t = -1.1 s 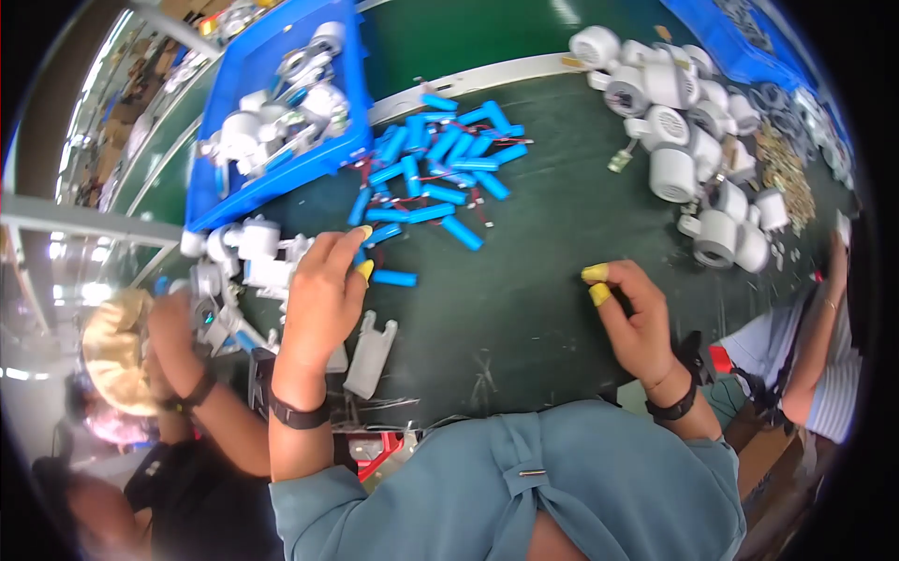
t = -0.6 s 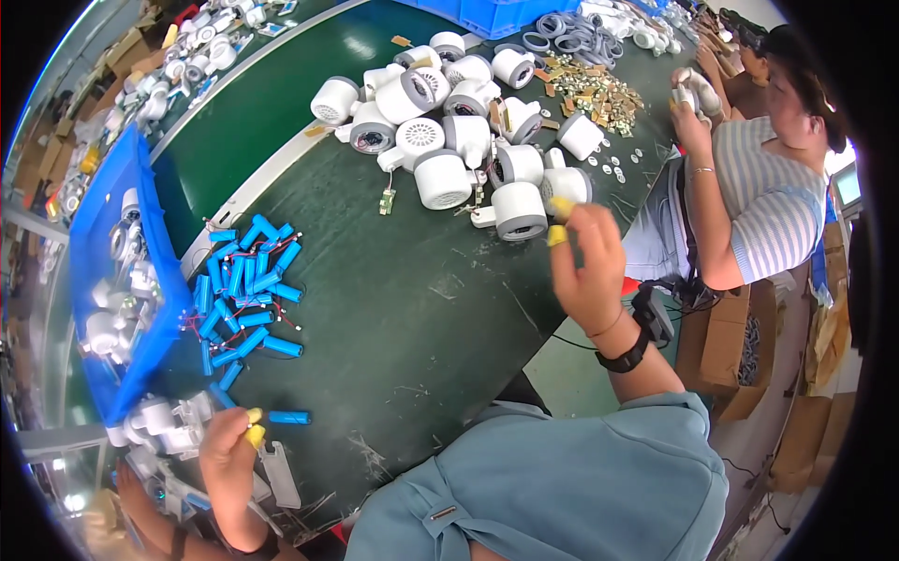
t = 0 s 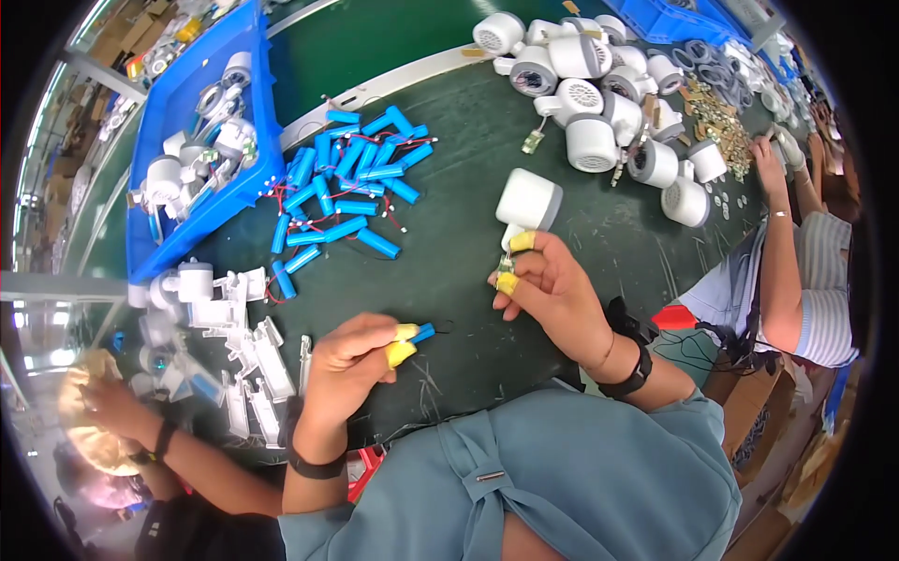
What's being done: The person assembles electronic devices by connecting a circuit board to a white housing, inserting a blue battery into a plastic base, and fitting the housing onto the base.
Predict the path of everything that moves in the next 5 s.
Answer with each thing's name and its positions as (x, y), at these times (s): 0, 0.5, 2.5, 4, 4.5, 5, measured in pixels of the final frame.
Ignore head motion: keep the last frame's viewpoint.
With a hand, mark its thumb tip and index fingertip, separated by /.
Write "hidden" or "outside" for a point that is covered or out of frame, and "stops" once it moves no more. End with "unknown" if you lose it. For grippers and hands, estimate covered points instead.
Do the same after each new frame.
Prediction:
blue cylindrical battery: (419, 334) hidden hidden (422, 371) (410, 378) (423, 364)
white round housing with wired circuit board: (528, 202) (488, 230) (466, 256) (474, 245) (478, 253) (478, 260)
white plastic base: (305, 365) (305, 365) (305, 365) (403, 373) (408, 374) (438, 353)
left hand: (385, 348)/(394, 331) (406, 345)/(408, 342) (439, 348)/(442, 333) (400, 399)/(379, 365) (409, 396)/(381, 355) (434, 392)/(408, 344)
right hand: (510, 280)/(506, 242) (478, 316)/(464, 319) (455, 353)/(468, 346) (451, 376)/(432, 366) (440, 385)/(421, 374) (492, 300)/(489, 225)

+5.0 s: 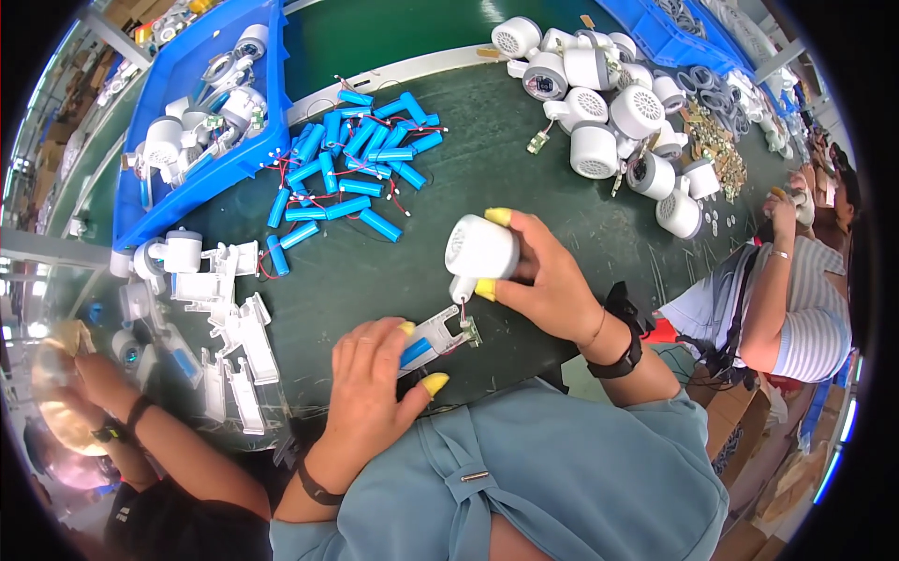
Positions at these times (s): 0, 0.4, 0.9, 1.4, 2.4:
white round housing with wired circuit board: (480, 250) (477, 276) (113, 286) hidden hidden
white plastic base: (257, 342) (257, 342) (257, 342) (257, 342) (424, 303)
left hand: (423, 382)/(403, 330) (414, 371)/(423, 352) (93, 323)/(88, 310) (145, 304)/(143, 297) (360, 345)/(366, 309)
right hand: (489, 291)/(492, 217) (480, 320)/(476, 242) (461, 343)/(438, 300) (497, 315)/(479, 289) (607, 199)/(613, 193)

